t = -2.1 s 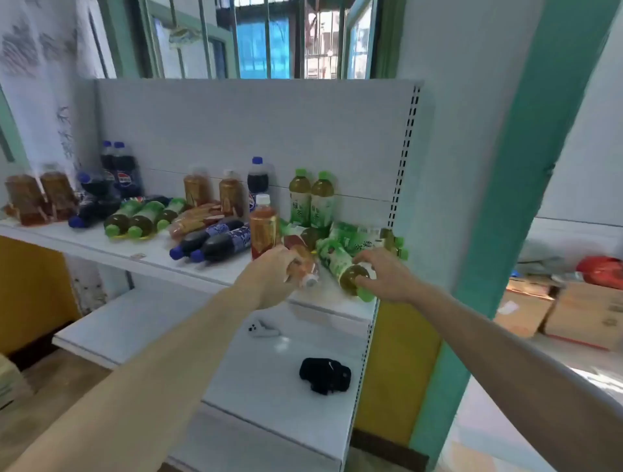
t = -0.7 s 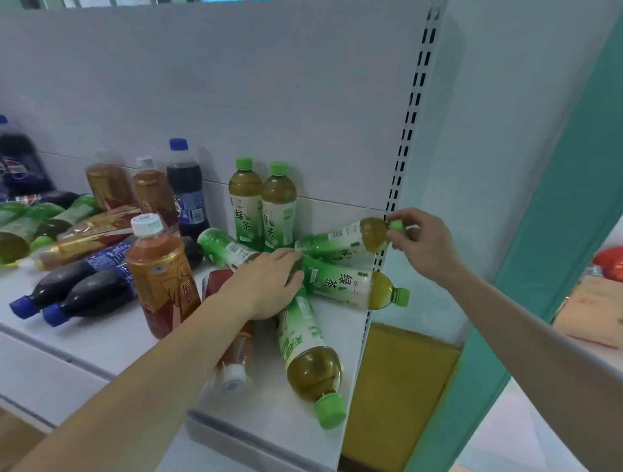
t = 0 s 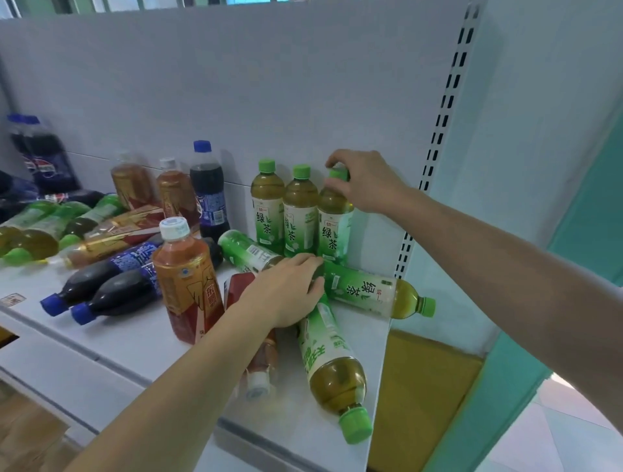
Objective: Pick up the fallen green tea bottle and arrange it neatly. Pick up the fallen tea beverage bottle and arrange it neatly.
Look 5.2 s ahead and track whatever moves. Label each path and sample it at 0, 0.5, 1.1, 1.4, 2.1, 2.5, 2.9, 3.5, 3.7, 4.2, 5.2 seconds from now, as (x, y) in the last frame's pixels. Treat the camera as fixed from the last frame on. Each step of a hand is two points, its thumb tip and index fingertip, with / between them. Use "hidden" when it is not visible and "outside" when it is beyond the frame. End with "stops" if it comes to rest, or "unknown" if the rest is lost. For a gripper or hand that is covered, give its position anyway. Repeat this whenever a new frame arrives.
green tea bottle: (335, 216) (335, 198) stops
green tea bottle: (373, 292) (368, 291) (330, 241) (327, 238) (314, 231) stops
green tea bottle: (329, 358) (329, 358) (329, 358) (329, 358) (317, 344) (314, 281) (309, 269) (307, 263) stops
green tea bottle: (249, 253) (249, 253) (249, 253) (249, 253) (249, 253) (249, 253) (249, 253) (249, 253) (249, 253) (249, 253) (253, 271)
amber tea bottle with white cap: (252, 336) (252, 336) (252, 336) (252, 336) (241, 314) (243, 325) (246, 323) (240, 323) (245, 325) (196, 268) (196, 248)
amber tea bottle with white cap: (188, 282) (188, 282) (188, 282) (188, 282) (188, 282) (188, 282) (188, 282) (188, 282) (186, 280) (144, 267) (155, 267)
left hand: (322, 274)/(322, 252) (320, 276)/(309, 275) (317, 275)/(302, 282) (313, 276)/(297, 288) (264, 332)/(286, 330) (250, 332)/(280, 331) (252, 326)/(279, 329) (178, 282)/(139, 261) (214, 293)/(167, 233) (156, 284)/(139, 227) (162, 298)/(150, 244)
right hand: (324, 180)/(328, 164) (412, 311)/(413, 286) (325, 195)/(321, 186) (326, 205)/(327, 176) (333, 404)/(341, 349) (306, 221)/(311, 211) (282, 202)/(316, 204) (218, 377)/(259, 332) (224, 378)/(254, 320) (177, 236)/(200, 209) (260, 281)/(255, 254)

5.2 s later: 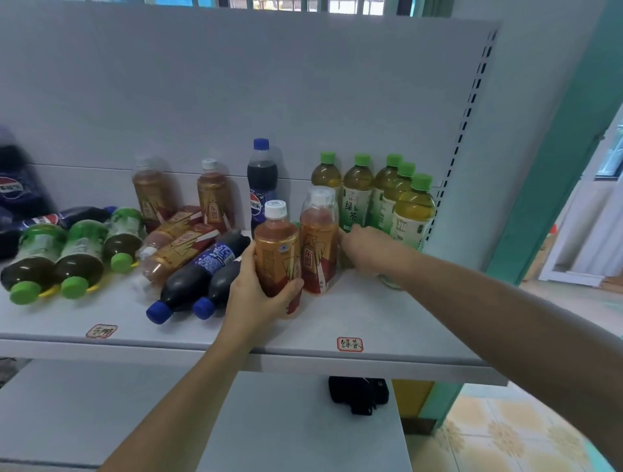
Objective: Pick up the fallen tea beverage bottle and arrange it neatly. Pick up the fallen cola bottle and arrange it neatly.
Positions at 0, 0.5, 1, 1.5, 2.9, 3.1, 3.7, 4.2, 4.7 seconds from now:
green tea bottle: (345, 249) (349, 212) (344, 213) (338, 197) stops
amber tea bottle with white cap: (277, 258) (287, 259) stops
Pepsi cola bottle: (222, 286) (222, 286) (222, 286) (248, 279) (256, 217) (255, 211) stops
Pepsi cola bottle: (197, 275) (197, 275) (197, 275) (197, 275) (197, 275) (197, 275) (196, 274) (208, 213) (236, 208)
left hand: (300, 282)/(262, 239) (306, 287)/(273, 241) (309, 279)/(280, 240) (185, 266)/(196, 259) (178, 286)/(195, 250) (174, 277)/(195, 252) (173, 276)/(183, 242) stops
right hand: (354, 256)/(338, 235) (357, 177)/(349, 179) (332, 164)/(328, 149) (222, 246)/(212, 240) (249, 171)/(264, 157) (237, 169)/(246, 141) (167, 314)/(151, 291) (185, 185)/(187, 167) (222, 165)/(223, 154)

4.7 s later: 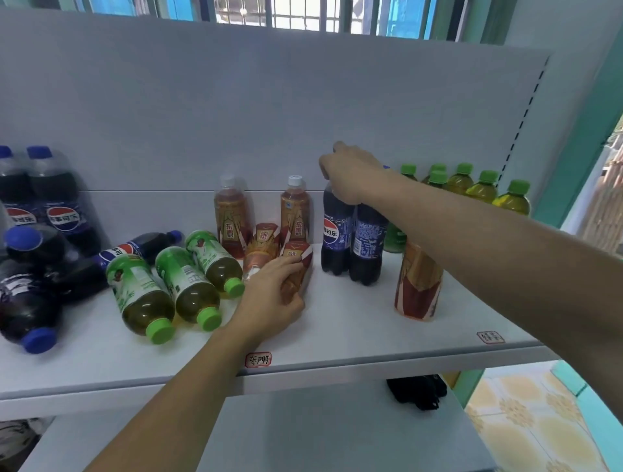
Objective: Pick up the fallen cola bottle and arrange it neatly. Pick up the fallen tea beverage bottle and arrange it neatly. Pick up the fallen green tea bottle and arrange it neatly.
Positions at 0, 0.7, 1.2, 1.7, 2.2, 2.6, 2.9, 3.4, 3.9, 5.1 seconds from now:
Pepsi cola bottle: (337, 222) (331, 208) stops
amber tea bottle with white cap: (294, 265) (286, 281) (293, 243) (302, 236) stops
amber tea bottle with white cap: (261, 249) (261, 249) (261, 249) (261, 249) (261, 249) (256, 246) (257, 239) (259, 226) stops
green tea bottle: (214, 262) (214, 262) (214, 262) (214, 262) (214, 262) (214, 262) (214, 262) (214, 262) (215, 257) (193, 211)
left hand: (301, 294)/(304, 258) (236, 255)/(246, 240) (239, 271)/(246, 262) (238, 270)/(241, 266) (216, 265)/(227, 249) (215, 266)/(227, 249) (216, 265)/(228, 248) (213, 262)/(226, 248) (180, 256)/(189, 251) (160, 278)/(182, 262)
right hand: (335, 181)/(331, 170) (285, 321)/(259, 279) (284, 231)/(285, 209) (299, 201)/(303, 181) (258, 231)/(262, 213) (233, 263)/(258, 233) (257, 222)/(266, 212) (245, 180)/(260, 183) (206, 265)/(226, 252) (177, 179)/(194, 182)

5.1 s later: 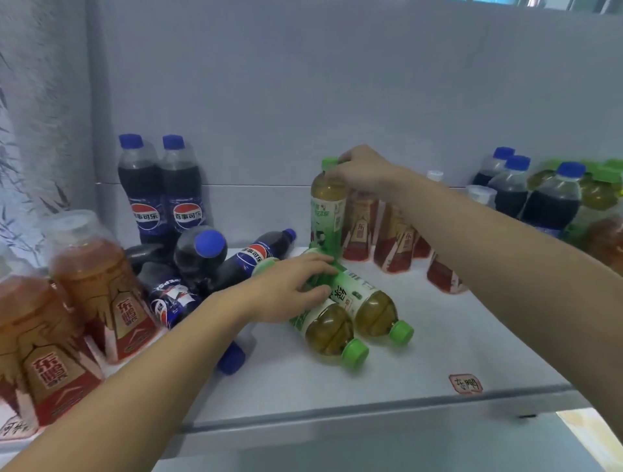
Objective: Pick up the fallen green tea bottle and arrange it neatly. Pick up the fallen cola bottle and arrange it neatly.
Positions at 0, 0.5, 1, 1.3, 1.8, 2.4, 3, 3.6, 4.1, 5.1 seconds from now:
green tea bottle: (328, 209) (329, 186) stops
green tea bottle: (362, 301) (357, 293) (359, 251) (329, 228) (319, 219) stops
green tea bottle: (313, 313) (313, 313) (313, 313) (313, 313) (313, 313) (360, 315) (335, 257) stops
Pepsi cola bottle: (201, 253) (201, 253) (201, 253) (201, 253) (201, 253) (201, 253) (201, 253) (201, 253) (205, 223) (204, 215)
Pepsi cola bottle: (251, 259) (251, 259) (251, 259) (251, 259) (251, 259) (251, 259) (251, 259) (251, 259) (251, 259) (253, 280)
Pepsi cola bottle: (183, 309) (183, 309) (183, 309) (183, 309) (183, 309) (183, 309) (183, 309) (202, 326) (210, 321) (211, 324)
left hand: (329, 287)/(338, 268) (330, 288)/(339, 268) (294, 287)/(300, 271) (290, 299)/(298, 274) (277, 296)/(287, 284) (302, 315)/(308, 267) (244, 311)/(253, 302) (210, 326)/(224, 315) (212, 325)/(229, 313) (202, 330)/(221, 316)
right hand: (324, 174)/(334, 177) (355, 309)/(368, 285) (377, 227)/(388, 225) (317, 183)/(325, 174) (328, 242)/(341, 210) (372, 349)/(386, 305) (327, 205)/(326, 200) (221, 241)/(223, 208) (189, 179)/(200, 168) (227, 267)/(274, 242)

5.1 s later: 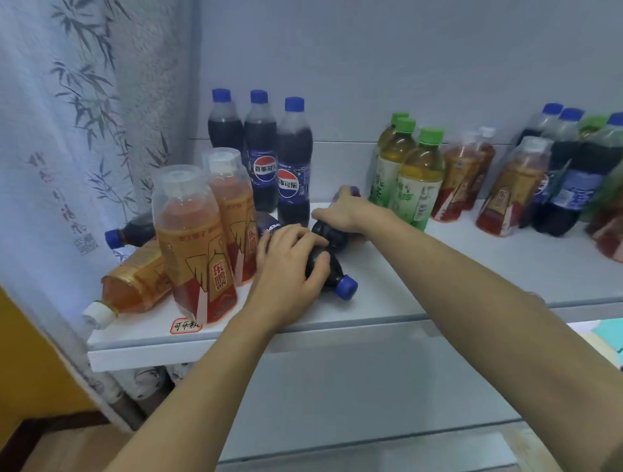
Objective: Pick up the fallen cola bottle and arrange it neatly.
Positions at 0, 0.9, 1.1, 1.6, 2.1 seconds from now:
Pepsi cola bottle: (336, 222) (339, 174) (340, 173) (361, 171) (361, 171)
Pepsi cola bottle: (310, 256) (307, 257) (306, 256) (319, 257) (341, 202)
left hand: (322, 251)/(324, 246) (321, 253)/(324, 248) (321, 254)/(324, 246) (312, 266)/(331, 238) (309, 279)/(308, 268)
right hand: (311, 211)/(344, 193) (322, 216)/(344, 179) (322, 216)/(348, 179) (337, 290)/(346, 250) (366, 179)/(371, 156)

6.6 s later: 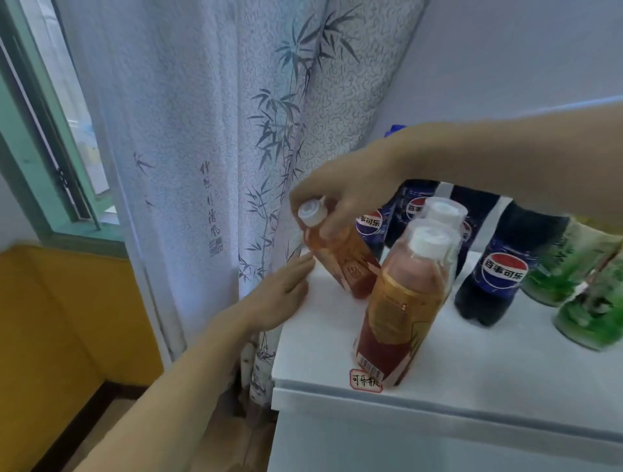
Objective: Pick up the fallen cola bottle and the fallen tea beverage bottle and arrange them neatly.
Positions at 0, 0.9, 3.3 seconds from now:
amber tea bottle with white cap: (341, 251) (354, 222) (354, 222)
amber tea bottle with white cap: (440, 238) (435, 267) outside
amber tea bottle with white cap: (402, 307) (402, 307) (364, 268)
left hand: (306, 281)/(315, 262) (358, 275)/(361, 271) (398, 309)/(373, 272)
right hand: (319, 226)/(311, 208) (410, 211)/(399, 205) outside

